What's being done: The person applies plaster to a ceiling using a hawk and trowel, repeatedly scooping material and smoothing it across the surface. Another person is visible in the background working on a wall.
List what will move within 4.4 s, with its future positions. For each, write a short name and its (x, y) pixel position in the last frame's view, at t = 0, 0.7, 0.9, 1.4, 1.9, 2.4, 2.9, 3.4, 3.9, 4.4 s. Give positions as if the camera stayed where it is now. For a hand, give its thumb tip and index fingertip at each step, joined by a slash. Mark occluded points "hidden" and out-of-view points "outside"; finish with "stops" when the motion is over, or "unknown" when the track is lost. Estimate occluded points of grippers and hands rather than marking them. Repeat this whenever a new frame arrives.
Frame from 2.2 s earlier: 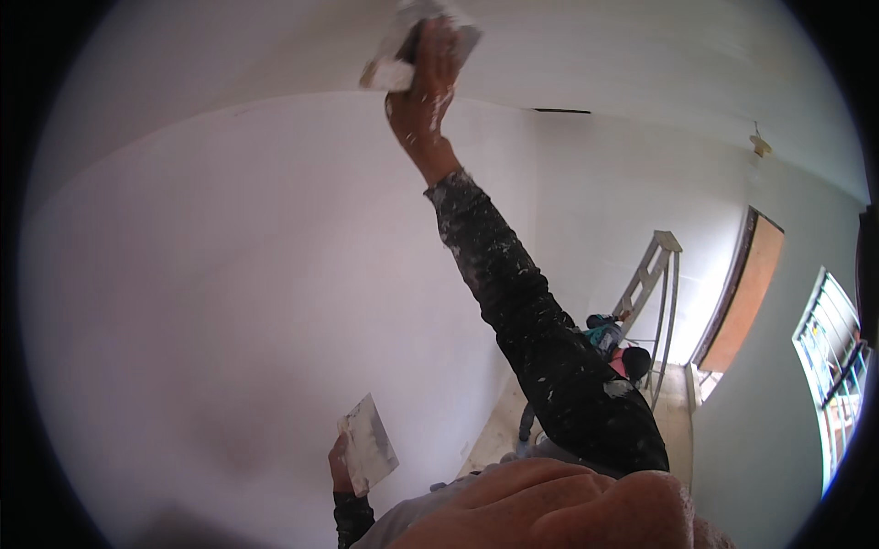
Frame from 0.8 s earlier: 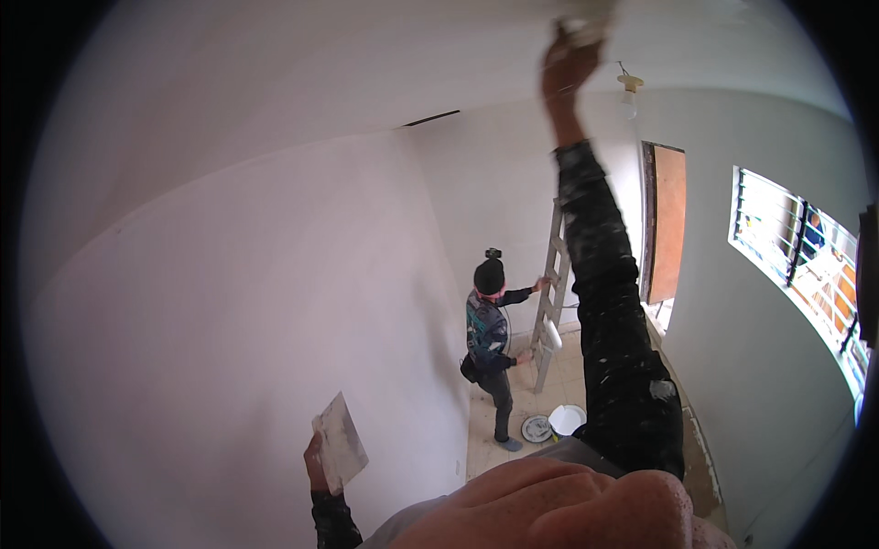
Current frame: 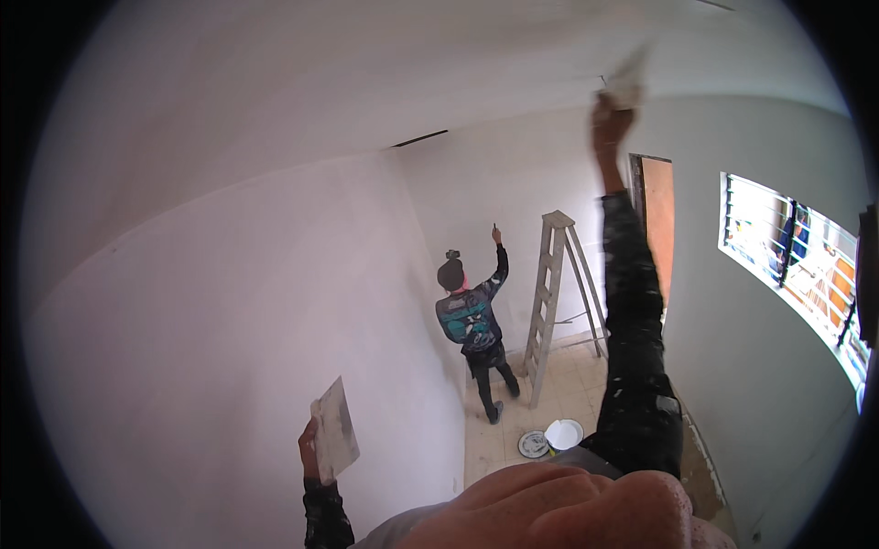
wide plaster-loaded scraper with wooden grip: (334, 431) (325, 505) (321, 504) (324, 499) (311, 501) (287, 386) (290, 395) (305, 406) (324, 379) (319, 335)
plaster-smeared metal finishing trowel with wooden grip: (626, 78) (297, 139) (460, 126) (652, 14) (265, 87) (306, 344) (407, 247) (736, 19) (363, 83) (394, 289)
left hand: (311, 419)/(327, 407) (300, 497)/(313, 484) (294, 497)/(307, 483) (299, 493)/(310, 480) (283, 509)/(294, 492) (249, 384)/(275, 365) (262, 387)/(287, 373) (282, 401)/(298, 385) (298, 375)/(314, 363) (294, 328)/(305, 318)
right hand: (584, 86)/(599, 66) (311, 157)/(331, 107) (431, 137)/(445, 96) (619, 16)/(615, 4) (256, 103)/(281, 60) (331, 359)/(286, 343) (429, 263)/(410, 238) (718, 10)/(707, 2) (369, 117)/(367, 66) (407, 297)/(385, 273)

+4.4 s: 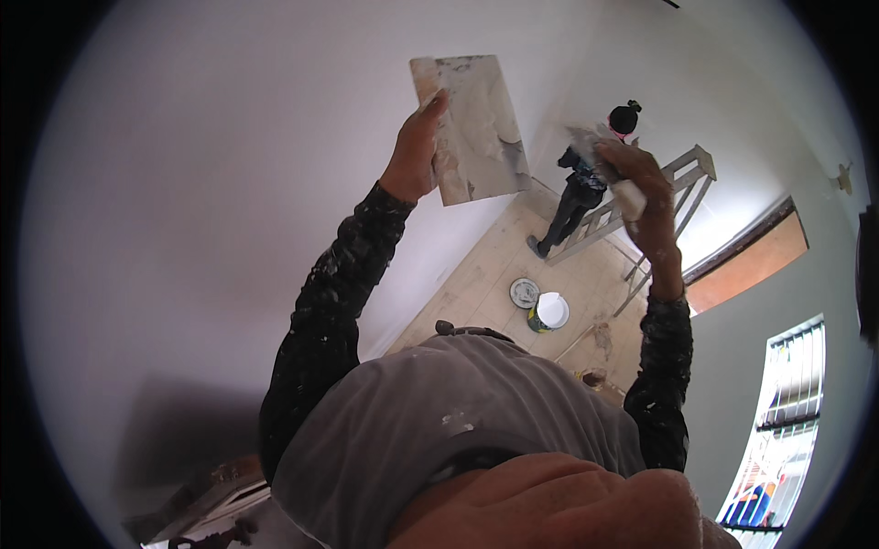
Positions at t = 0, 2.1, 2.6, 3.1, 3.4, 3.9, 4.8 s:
wide plaster-loaded scraper with wooden grip: (471, 129) (245, 80) (246, 80) (248, 80) (248, 79) (256, 77) (247, 75)
plaster-smeared metal finishing trowel with wooden grip: (602, 165) hidden outside (810, 114) hidden outside hidden
left hand: (449, 108)/(464, 98) (204, 69)/(228, 57) unknown

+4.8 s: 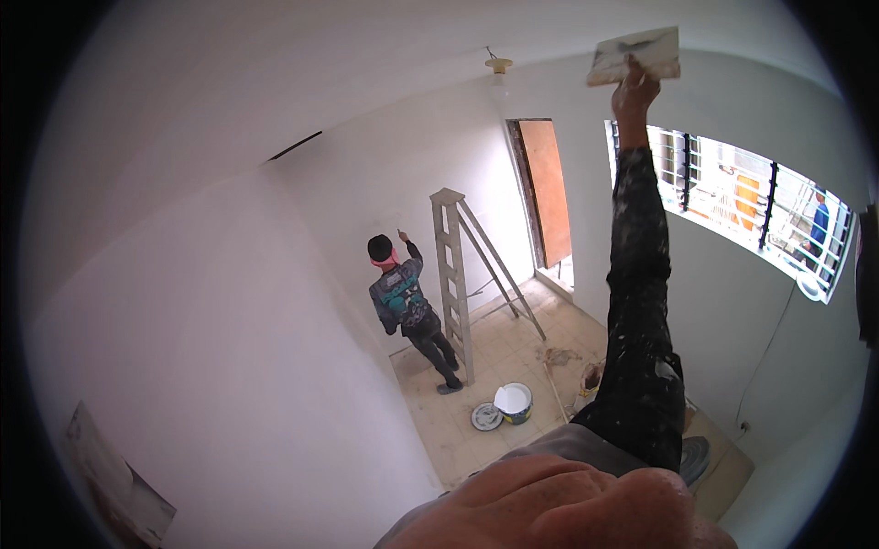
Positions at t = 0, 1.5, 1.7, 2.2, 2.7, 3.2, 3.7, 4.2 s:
wide plaster-loaded scraper with wooden grip: (118, 483) (306, 493) (315, 474) (361, 453) (405, 391) (332, 382) (405, 382) (343, 405)
plaster-smeared metal finishing trowel with wooden grip: (635, 56) (672, 36) (630, 10) (596, 50) (467, 308) (457, 322) (469, 339) (677, 80)
left hand: (116, 453)/(125, 441) (264, 489)/(277, 476) (283, 473)/(299, 459) (335, 451)/(346, 436) (370, 398)/(391, 381) (332, 399)/(335, 383) (416, 405)/(403, 383) (342, 418)/(323, 409)
right hand: (630, 60)/(630, 53) (646, 30)/(655, 20) (602, 1)/outside (576, 72)/(573, 56) (482, 324)/(452, 292) (477, 320)/(463, 315) (466, 305)/(450, 313) (681, 97)/(682, 85)

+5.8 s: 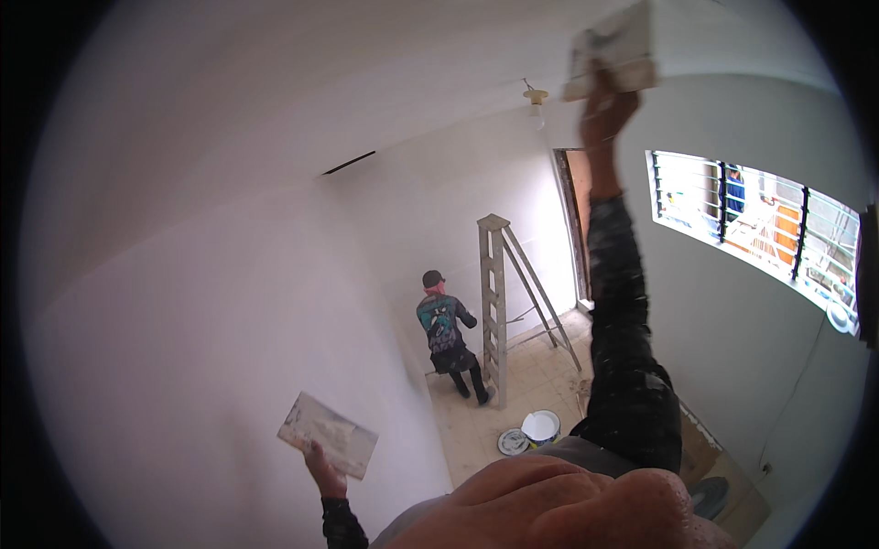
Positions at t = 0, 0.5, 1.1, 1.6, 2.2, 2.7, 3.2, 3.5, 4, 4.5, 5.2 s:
wide plaster-loaded scraper with wooden grip: (328, 435) (314, 467) (328, 436) (320, 431) (346, 440) (344, 400) (303, 428) (311, 423) (316, 391) (307, 417) (328, 377)
plaster-smeared metal finishing trowel with wooden grip: (611, 51) (659, 15) (385, 89) (690, 16) (721, 37) (620, 49) (592, 37) (621, 77) (527, 36) (659, 37) (721, 42)
left hand: (314, 442)/(317, 429) (300, 471)/(300, 460) (308, 456)/(310, 436) (299, 437)/(302, 422) (320, 439)/(333, 427) (318, 408)/(334, 395) (280, 435)/(291, 421) (287, 429)/(298, 416) (291, 398)/(303, 385) (284, 422)/(299, 409) (302, 380)/(319, 369)
right hand: (589, 67)/(596, 46) (677, 12)/(672, 0) (370, 104)/(403, 28) (676, 19)/(694, 7) (715, 39)/(728, 21) (584, 54)/(614, 33) (568, 43)/(605, 31) (606, 77)/(621, 61) (505, 49)/(545, 24) (642, 36)/(651, 23) (709, 47)/(716, 30)

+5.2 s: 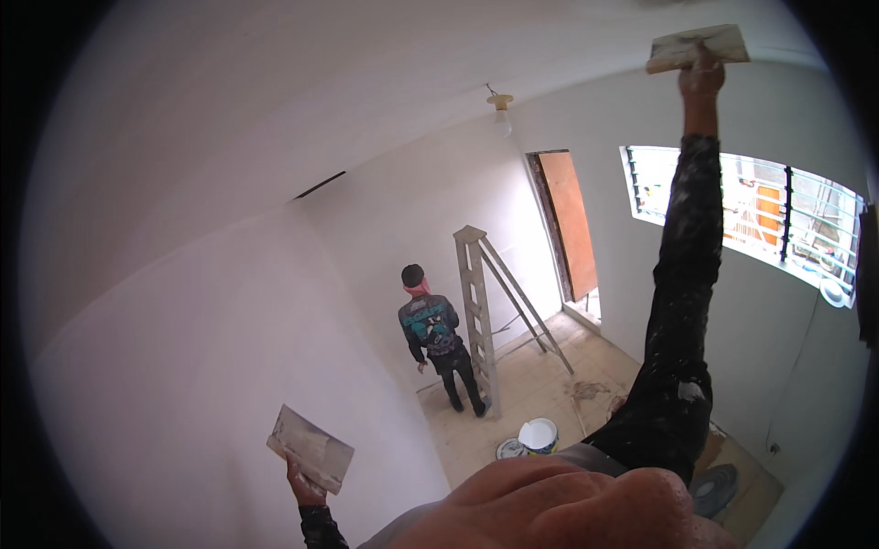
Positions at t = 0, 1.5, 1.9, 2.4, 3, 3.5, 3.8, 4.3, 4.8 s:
wide plaster-loaded scraper with wooden grip: (310, 449) outside outside outside hidden hidden hidden hidden hidden
plaster-smeared metal finishing trowel with wooden grip: (698, 48) (401, 440) (360, 508) (91, 347) (67, 343) outside outside (130, 458) hidden
left hand: (286, 456)/(300, 441) outside outside outside unknown
right hand: (683, 54)/(692, 35) (391, 413)/(374, 426) (352, 464)/(335, 489) (102, 328)/(88, 315) (86, 341)/(76, 333) outside outside (139, 434)/(116, 428) unknown

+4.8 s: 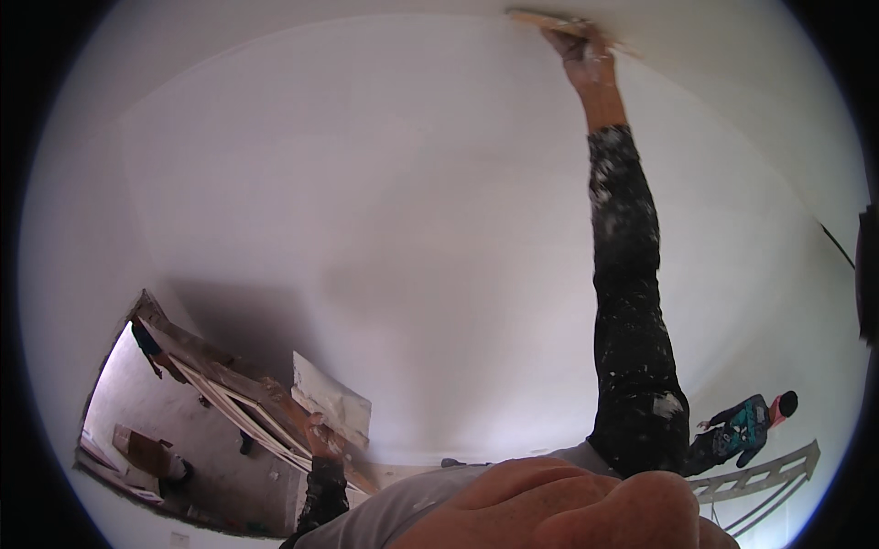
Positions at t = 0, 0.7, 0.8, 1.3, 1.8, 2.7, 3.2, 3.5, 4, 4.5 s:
wide plaster-loaded scraper with wooden grip: (331, 401) (339, 410) (338, 406) (357, 395) (396, 368) (399, 363) (394, 368) (372, 386) (398, 357) (467, 313)
plaster-smeared metal finishing trowel with wooden grip: (566, 27) (553, 60) (557, 57) (613, 47) hidden (505, 84) hidden outside (522, 138) hidden
left hand: (319, 420)/(330, 397) (327, 427)/(336, 406) (325, 424)/(336, 403) (340, 404)/(354, 381) (375, 378)/(394, 358) (377, 375)/(391, 359) (373, 380)/(390, 361) (356, 399)/(368, 379) (382, 366)/(394, 346) (444, 316)/(463, 305)
right hand: (583, 28)/(579, 18) (557, 58)/(554, 48) (562, 55)/(558, 46) (632, 33)/(626, 27) unknown

